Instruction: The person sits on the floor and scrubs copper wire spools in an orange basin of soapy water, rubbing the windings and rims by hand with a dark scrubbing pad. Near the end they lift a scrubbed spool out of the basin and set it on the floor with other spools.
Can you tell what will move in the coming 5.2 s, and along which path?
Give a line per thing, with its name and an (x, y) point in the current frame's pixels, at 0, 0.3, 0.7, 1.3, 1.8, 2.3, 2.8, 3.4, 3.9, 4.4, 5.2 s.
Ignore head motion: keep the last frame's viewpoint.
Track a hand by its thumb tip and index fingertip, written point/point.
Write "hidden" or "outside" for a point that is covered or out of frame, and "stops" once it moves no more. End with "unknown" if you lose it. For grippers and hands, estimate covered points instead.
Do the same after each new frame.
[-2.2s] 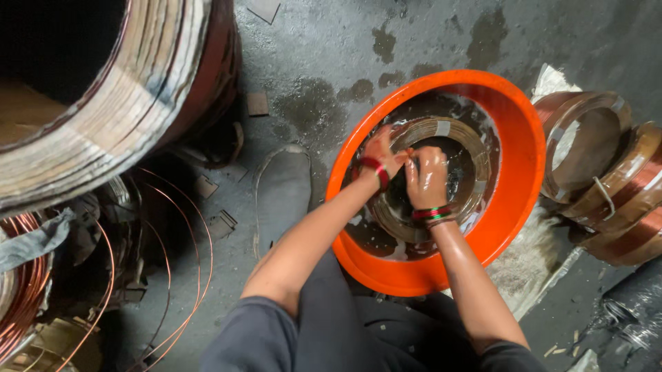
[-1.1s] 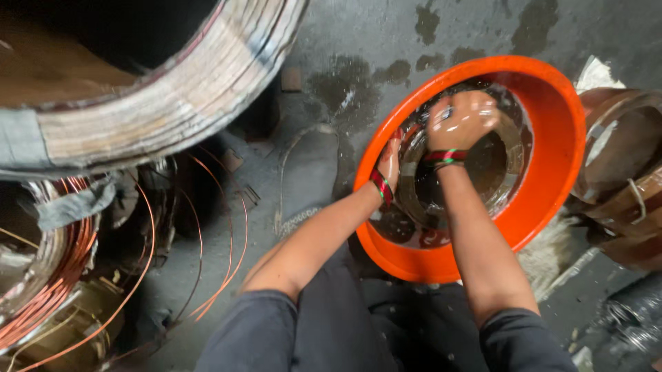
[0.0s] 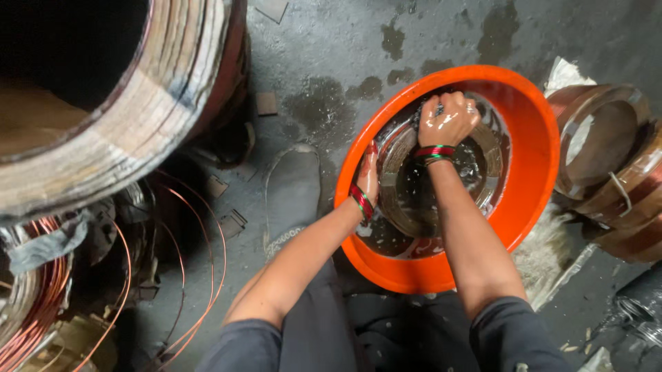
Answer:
copper wire spool with taped brown rim: (440, 174) (436, 171) (433, 175) (393, 169) (428, 172) (419, 181) (390, 183) (390, 188) (416, 188) (435, 188) (441, 185)
dark scrubbing cloth: (439, 111) (428, 161) (464, 189) (384, 160) (534, 223) (573, 263) (570, 261) (394, 179) (395, 165) (428, 183) (387, 173)
left hand: (367, 149)/(376, 141) (392, 155)/(380, 139) (392, 182)/(389, 144) (350, 218)/(352, 198) (421, 224)/(402, 217) (385, 184)/(381, 185) (323, 157)/(347, 165) (328, 183)/(323, 177) (358, 175)/(349, 163) (409, 140)/(421, 115) (365, 147)/(381, 147)
right hand: (429, 98)/(432, 107) (448, 96)/(450, 99) (516, 188)/(501, 193) (380, 168)/(395, 146) (560, 251)/(577, 230) (637, 309)/(653, 272) (599, 293)/(648, 280) (392, 184)/(398, 166) (395, 170)/(401, 159) (429, 192)/(439, 180) (375, 188)/(377, 177)

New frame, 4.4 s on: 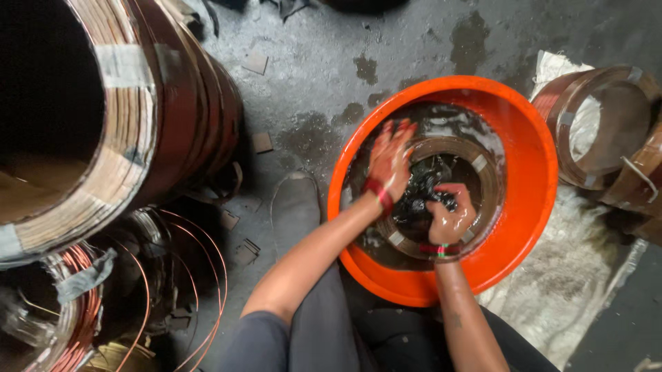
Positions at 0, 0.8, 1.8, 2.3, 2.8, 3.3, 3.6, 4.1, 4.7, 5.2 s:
copper wire spool with taped brown rim: (440, 196) (451, 192) (452, 195) (452, 191) (450, 191) (452, 193) (446, 191) (441, 192) (449, 189) (455, 184)
dark scrubbing cloth: (429, 193) (385, 189) (413, 217) (403, 216) (394, 215) (392, 216) (399, 165) (427, 171) (395, 195) (386, 178)
left hand: (407, 154)/(414, 128) (369, 166)/(387, 163) (376, 160)/(385, 154) (370, 155)/(380, 150) (373, 156)/(381, 151) (376, 158)/(382, 151) (372, 163)/(382, 160) (411, 185)/(415, 135) (376, 169)/(388, 164) (385, 162)/(396, 160)
right hand: (432, 202)/(439, 188) (376, 205)/(376, 194) (392, 236)/(401, 238) (387, 194)/(397, 196) (389, 205)/(398, 209) (386, 204)/(396, 209) (391, 158)/(401, 163) (412, 198)/(424, 191) (380, 214)/(382, 205) (378, 172)/(386, 172)

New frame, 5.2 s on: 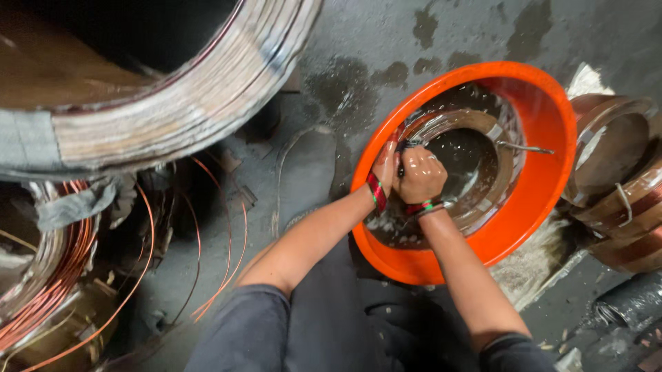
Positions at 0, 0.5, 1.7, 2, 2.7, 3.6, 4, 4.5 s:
copper wire spool with taped brown rim: (453, 173) (452, 169) (441, 184) (443, 183) (451, 183) (445, 183) (441, 182) (449, 183)
dark scrubbing cloth: (405, 153) (432, 133) (422, 177) (404, 173) (459, 132) (465, 184) (428, 159) (406, 173)
left hand: (392, 134)/(401, 135) (394, 137)/(404, 131) (393, 143)/(398, 139) (389, 140)/(405, 144) (400, 147)/(408, 138) (409, 177)/(420, 132) (399, 138)/(395, 132) (389, 136)/(405, 140)
right hand: (399, 144)/(407, 147) (438, 113)/(447, 114) (428, 142)/(436, 143) (400, 171)/(406, 172) (460, 114)/(466, 123) (493, 162)/(492, 171) (421, 161)/(430, 158) (403, 163)/(409, 169)

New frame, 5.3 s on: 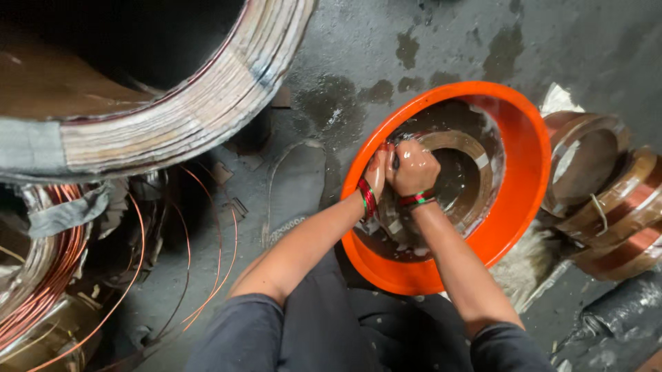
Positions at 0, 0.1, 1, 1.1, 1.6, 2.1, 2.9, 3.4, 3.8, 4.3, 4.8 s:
dark scrubbing cloth: (396, 157) (414, 145) (405, 187) (404, 185) (402, 172) (404, 160) (411, 151) (433, 127) (442, 165) (432, 176) (410, 182)
left hand: (384, 141)/(405, 140) (383, 141)/(397, 144) (417, 170)/(426, 134) (423, 162)/(428, 135) (387, 145)/(407, 144) (386, 150)/(403, 149) (381, 150)/(397, 144) (376, 146)/(389, 147) (406, 179)/(386, 149) (420, 158)/(424, 121) (371, 160)/(375, 158)
right hand: (405, 135)/(413, 142) (417, 132)/(421, 138) (403, 180)/(415, 175) (397, 171)/(412, 158) (397, 165)/(406, 167) (399, 148)/(407, 150) (410, 136)/(418, 137) (425, 122)/(431, 131) (490, 124)/(492, 129) (397, 179)/(412, 151) (404, 174)/(409, 171)

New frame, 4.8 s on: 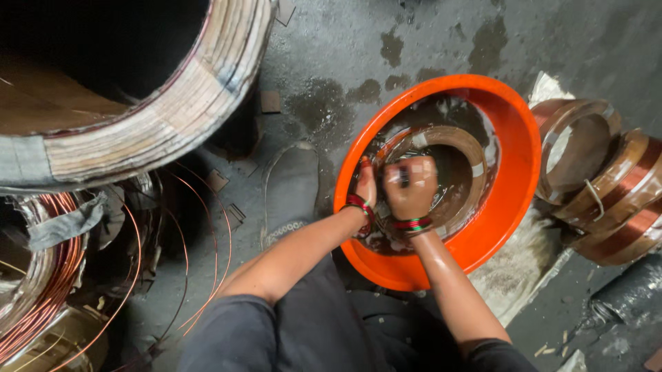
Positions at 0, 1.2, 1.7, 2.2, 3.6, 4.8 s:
dark scrubbing cloth: (403, 179) (446, 114) (443, 165) (426, 159) (450, 114) hidden
left hand: (366, 160)/(371, 157) (367, 154)/(379, 150) (392, 195)/(372, 151) (400, 177)/(384, 137) (381, 221)/(388, 202) (426, 214)/(427, 180)
right hand: (396, 171)/(402, 167) (440, 105)/(448, 110) (492, 143)/(497, 156) (402, 156)/(411, 154) (435, 112)/(444, 115) (406, 171)/(413, 169)

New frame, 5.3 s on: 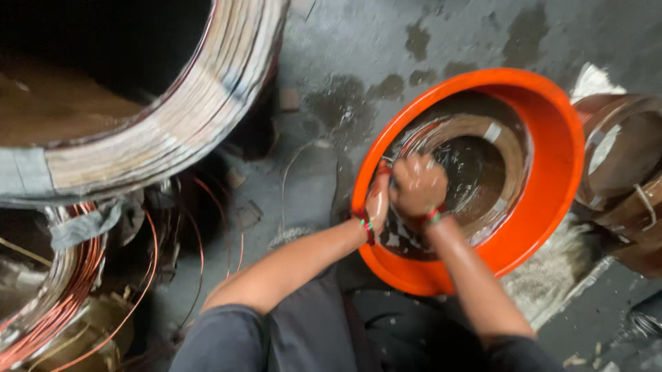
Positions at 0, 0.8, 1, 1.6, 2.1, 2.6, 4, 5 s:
copper wire spool with taped brown rim: (458, 178) (456, 175) (442, 176) (416, 171) (416, 164) (409, 167) (395, 150) (394, 159)
dark scrubbing cloth: (409, 165) (414, 152) (461, 153) (424, 162) (433, 204) (624, 270) (476, 160) (470, 157)
left hand: (381, 168)/(391, 162) (397, 180)/(385, 169) (391, 191)/(378, 162) (378, 209)/(379, 201) (379, 225)/(382, 206) (413, 152)/(399, 137) (366, 119)/(369, 105) (371, 126)/(362, 116)
right hand: (396, 172)/(406, 169) (407, 148)/(421, 142) (502, 121)/(515, 125) (402, 188)/(416, 160) (440, 197)/(436, 170) (629, 273)/(661, 242) (443, 181)/(467, 156) (437, 193)/(469, 163)

